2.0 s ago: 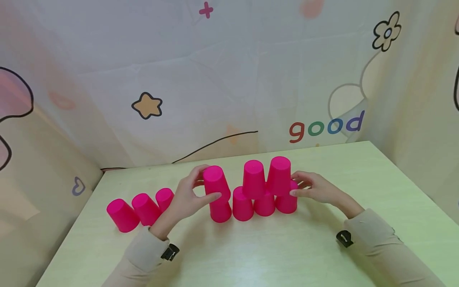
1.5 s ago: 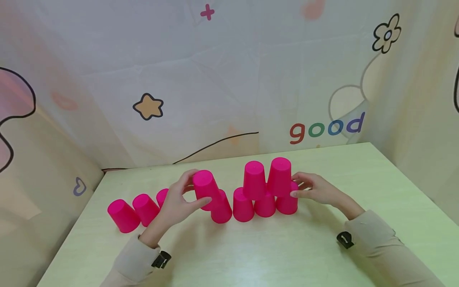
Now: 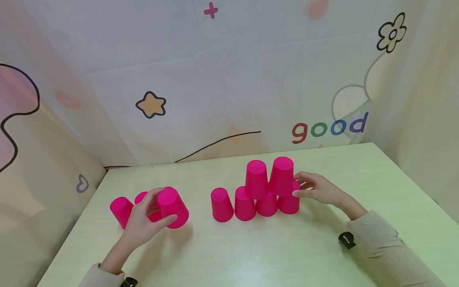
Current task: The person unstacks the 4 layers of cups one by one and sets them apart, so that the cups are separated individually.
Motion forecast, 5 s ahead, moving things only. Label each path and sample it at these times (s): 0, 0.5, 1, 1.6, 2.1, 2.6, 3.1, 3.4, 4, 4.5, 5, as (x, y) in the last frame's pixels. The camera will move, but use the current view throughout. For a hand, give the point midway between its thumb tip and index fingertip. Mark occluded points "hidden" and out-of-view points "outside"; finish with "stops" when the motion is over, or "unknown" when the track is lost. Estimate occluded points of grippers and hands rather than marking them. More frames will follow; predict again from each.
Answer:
pink plastic cup: (173, 207) (154, 216) (138, 220) (130, 228) (137, 228) stops
left hand: (178, 198) (162, 204) (146, 208) (141, 214) (136, 207) (135, 196) (146, 191) (151, 189) (169, 184) (182, 178) (204, 171)

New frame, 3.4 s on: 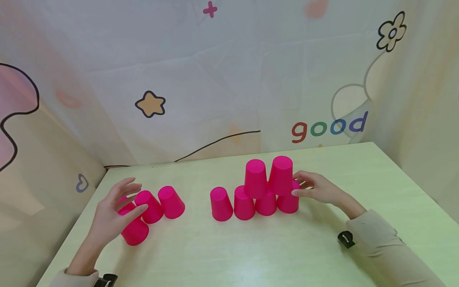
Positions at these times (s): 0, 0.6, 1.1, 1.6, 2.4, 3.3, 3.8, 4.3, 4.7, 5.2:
pink plastic cup: (255, 179) (255, 179) (255, 179) (255, 179) (255, 179) (255, 179) (255, 179) (246, 182) (235, 185) (211, 193)
left hand: (151, 189) (168, 184) (182, 177) (203, 171) (238, 170) (259, 168) (260, 170) (250, 173) (239, 175) (217, 183)

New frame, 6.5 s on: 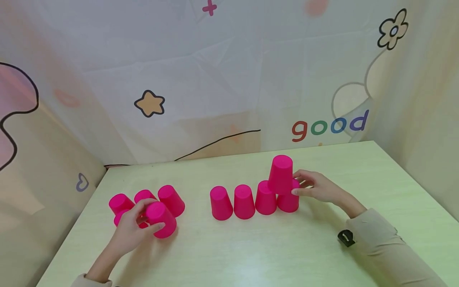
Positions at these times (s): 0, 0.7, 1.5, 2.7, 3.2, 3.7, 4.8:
left hand: (169, 208) (165, 207) (175, 186) (239, 175) (259, 168) (272, 166) (279, 168)

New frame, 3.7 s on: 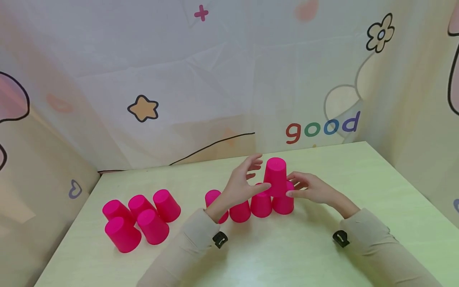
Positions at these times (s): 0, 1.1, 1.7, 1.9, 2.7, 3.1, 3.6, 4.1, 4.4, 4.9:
pink plastic cup: (275, 176) (273, 177) (261, 180) (257, 183) (227, 200) (212, 210) (190, 219) (165, 227) (154, 233) (141, 246)
left hand: (267, 168) (273, 170) (261, 172) (256, 175) (228, 190) (214, 200) (194, 208) (169, 217) (158, 222) (150, 231)

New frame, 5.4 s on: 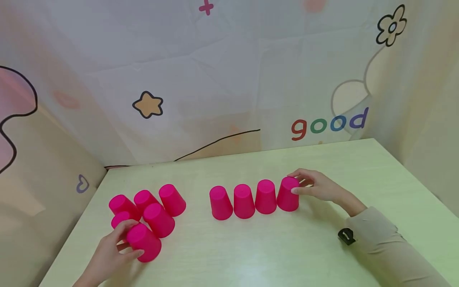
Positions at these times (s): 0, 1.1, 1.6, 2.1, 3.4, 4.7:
pink plastic cup: (221, 203) (221, 203) (221, 203) (221, 203) (197, 188) (189, 186)
left hand: (152, 229) (168, 198) (204, 182) (221, 181) (204, 174) (216, 175)

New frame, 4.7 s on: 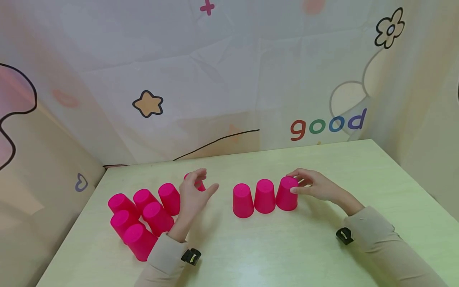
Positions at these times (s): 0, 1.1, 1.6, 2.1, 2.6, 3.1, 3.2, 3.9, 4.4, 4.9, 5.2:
pink plastic cup: (243, 201) (243, 200) (227, 190) (214, 187) stops
pink plastic cup: (265, 196) (265, 196) (265, 196) (265, 196) (265, 196) (265, 196) (265, 196) (265, 196) (265, 196) (257, 192) (248, 188)
left hand: (216, 174) (245, 188) (230, 180) (218, 177) (215, 173) (223, 175) (226, 176) (250, 183) (267, 185) (260, 180) (251, 176)

